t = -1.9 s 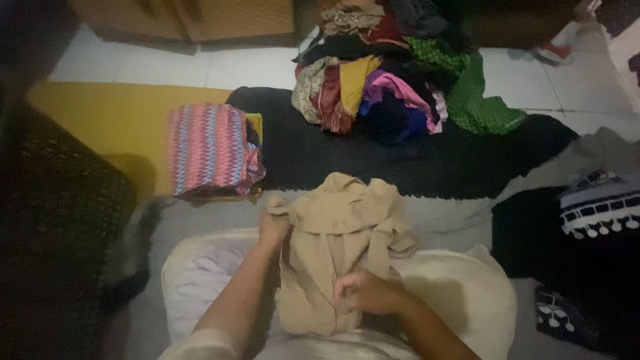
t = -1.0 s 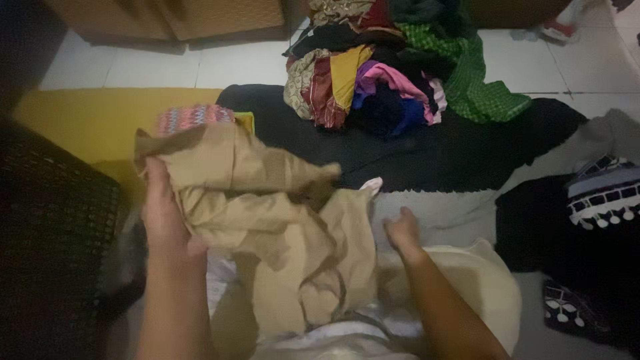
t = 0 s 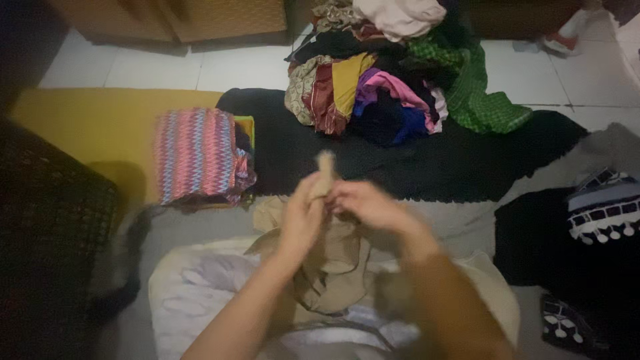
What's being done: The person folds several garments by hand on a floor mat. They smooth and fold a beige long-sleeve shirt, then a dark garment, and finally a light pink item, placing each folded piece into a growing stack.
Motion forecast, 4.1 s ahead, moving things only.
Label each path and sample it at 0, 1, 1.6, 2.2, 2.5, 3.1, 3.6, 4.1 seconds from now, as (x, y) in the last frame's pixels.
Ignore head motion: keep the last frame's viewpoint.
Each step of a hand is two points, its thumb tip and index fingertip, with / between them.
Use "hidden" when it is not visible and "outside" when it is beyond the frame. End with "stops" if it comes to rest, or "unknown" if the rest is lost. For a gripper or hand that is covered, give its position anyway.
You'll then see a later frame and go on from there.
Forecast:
beige long-sleeve shirt: (330, 255) (383, 220) (374, 231) (322, 223) (324, 223) (337, 239) (344, 242) (341, 247)
left hand: (320, 198)/(322, 180) (383, 270)/(381, 245) (380, 277)/(383, 269) (257, 167)/(250, 167) (272, 168)/(268, 174) (333, 199)/(329, 182) (333, 198)/(316, 168) (339, 203)/(336, 195)
right hand: (337, 203)/(325, 204) (346, 192)/(340, 187) (365, 192)/(361, 188) (512, 216)/(508, 212) (548, 192)/(554, 198) (354, 229)/(357, 221) (373, 218)/(367, 202) (359, 213)/(351, 207)

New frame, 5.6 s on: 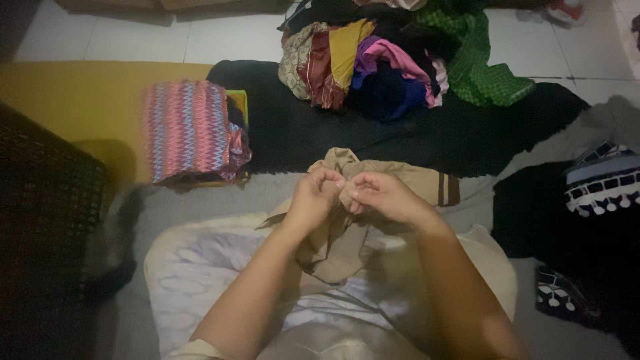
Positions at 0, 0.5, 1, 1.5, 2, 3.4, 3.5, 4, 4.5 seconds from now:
beige long-sleeve shirt: (342, 220) (341, 220) (342, 219) (342, 219) (342, 218) (345, 205) (345, 196) (336, 190) (372, 181)
left hand: (342, 183)/(341, 183) (337, 181)/(338, 180) (338, 185)/(336, 183) (337, 185)/(330, 181) (348, 192)/(329, 181) (321, 189)/(318, 181) (321, 180)/(319, 181) (293, 137)/(307, 139) (410, 251)/(423, 216)
right hand: (353, 192)/(347, 193) (353, 187)/(346, 189) (352, 190)/(349, 187) (351, 193)/(352, 179) (350, 191)/(349, 188) (381, 142)/(386, 133) (390, 119)/(397, 110) (317, 206)/(318, 200) (335, 166)/(328, 162)

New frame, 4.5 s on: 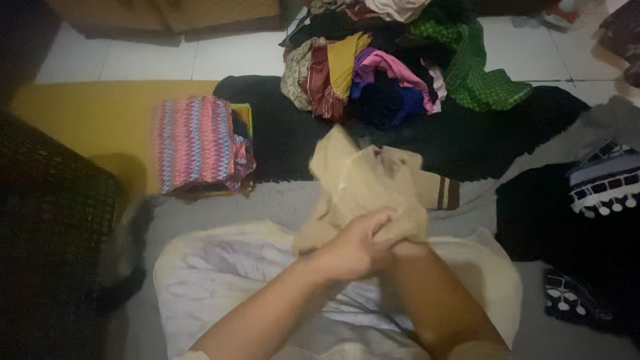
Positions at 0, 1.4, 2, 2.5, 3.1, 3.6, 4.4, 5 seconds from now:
beige long-sleeve shirt: (365, 190) (350, 197) (339, 189) (336, 197) (342, 194) (329, 184) stops
left hand: (400, 257)/(413, 223) (269, 135)/(277, 140) (233, 162)/(241, 159) (252, 185)/(248, 169) (301, 198)/(301, 179) (292, 190)/(283, 180) (324, 247)/(315, 241) (326, 303)/(317, 302)
right hand: (331, 177)/(324, 173) (478, 201)/(468, 197) (549, 188)/(555, 187) (471, 210)/(479, 202) (381, 177)/(379, 173) (373, 230)/(379, 214) (346, 254)/(356, 242) (356, 289)/(369, 283)

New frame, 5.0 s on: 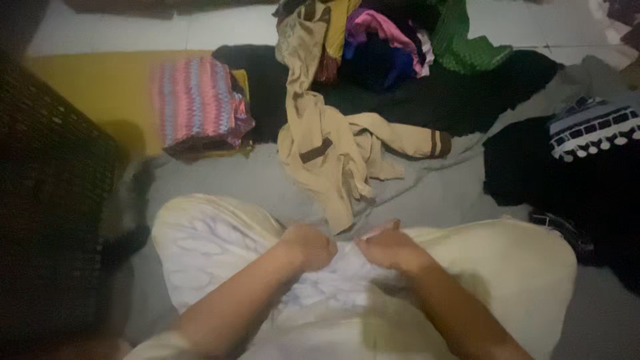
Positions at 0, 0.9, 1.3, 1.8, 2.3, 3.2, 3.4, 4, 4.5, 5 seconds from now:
beige long-sleeve shirt: (328, 148) (333, 155) (338, 159) (357, 149) (376, 159) (348, 131) (348, 131) (348, 131) (348, 131) (352, 148)
folded clothes stack with pink zigzag top: (200, 107) (200, 107) (200, 107) (200, 107) (197, 106) (192, 104) (191, 102) (148, 63) (151, 82) (151, 82)
left hand: (330, 248)/(321, 252) (316, 195)/(314, 195) (333, 136)/(343, 122) (299, 130)/(305, 121) (284, 109)/(290, 100) (162, 112)/(171, 121) (166, 111)/(179, 121) (130, 75)/(129, 74) (202, 84)/(199, 73) (280, 127)/(253, 130)
right hand: (358, 240)/(370, 239) (366, 187)/(370, 181) (354, 177)/(360, 167) (448, 121)/(448, 119) (497, 95)/(492, 86) (231, 96)/(233, 120) (218, 93)/(224, 103) (187, 83)/(203, 72) (279, 146)/(282, 126) (443, 148)/(458, 153)

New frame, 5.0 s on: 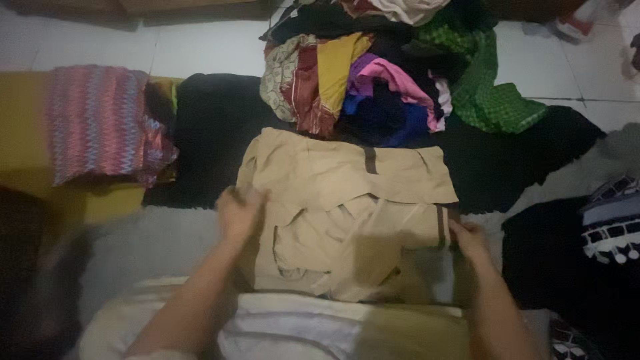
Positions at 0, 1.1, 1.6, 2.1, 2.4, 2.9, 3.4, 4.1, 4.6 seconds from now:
beige long-sleeve shirt: (348, 210) (343, 199) (345, 215) (349, 192) (352, 191) (352, 191) (347, 185) (355, 214) (340, 244)
left hand: (264, 192)/(233, 189) (294, 240)/(294, 242) (283, 210)/(293, 214) (341, 249)/(327, 219) (369, 219)/(356, 218) (316, 229)/(317, 225) (315, 180)/(320, 190) (298, 215)/(290, 212) outside
right hand: (451, 219)/(466, 221) (398, 242)/(407, 234) (390, 272)/(388, 269) (432, 227)/(421, 217) (424, 226)/(416, 221) (399, 235)/(400, 228) (418, 223)/(417, 222) (457, 222)/(458, 204) (453, 286)/(448, 267)

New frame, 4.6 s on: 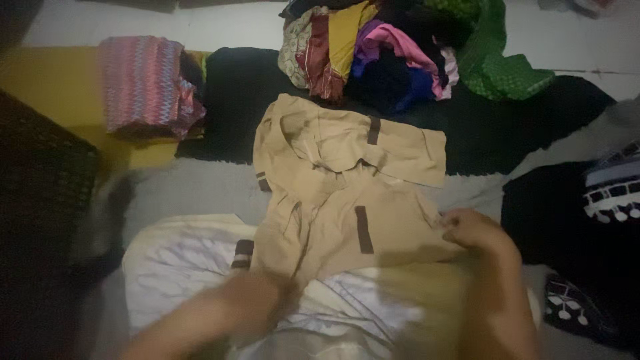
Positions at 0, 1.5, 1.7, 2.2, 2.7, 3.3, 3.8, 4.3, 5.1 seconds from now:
beige long-sleeve shirt: (342, 195) (336, 176) (332, 177) (337, 180) (348, 177) (347, 169) (339, 177) stops
left hand: (272, 310)/(276, 301) (267, 130)/(263, 135) (236, 113)/(229, 118) (271, 140)/(255, 125) (288, 102)/(289, 112) (254, 102)/(241, 81) (252, 219)/(256, 188) (271, 190)/(269, 179) (251, 198)/(249, 199)
right hand: (449, 237)/(447, 223) (448, 59)/(441, 62) (418, 116)/(430, 114) (410, 161)/(411, 161) (421, 144)/(452, 136) (439, 127)/(455, 113) (452, 185)/(465, 184) (438, 197)/(451, 195) (432, 212)/(442, 217)

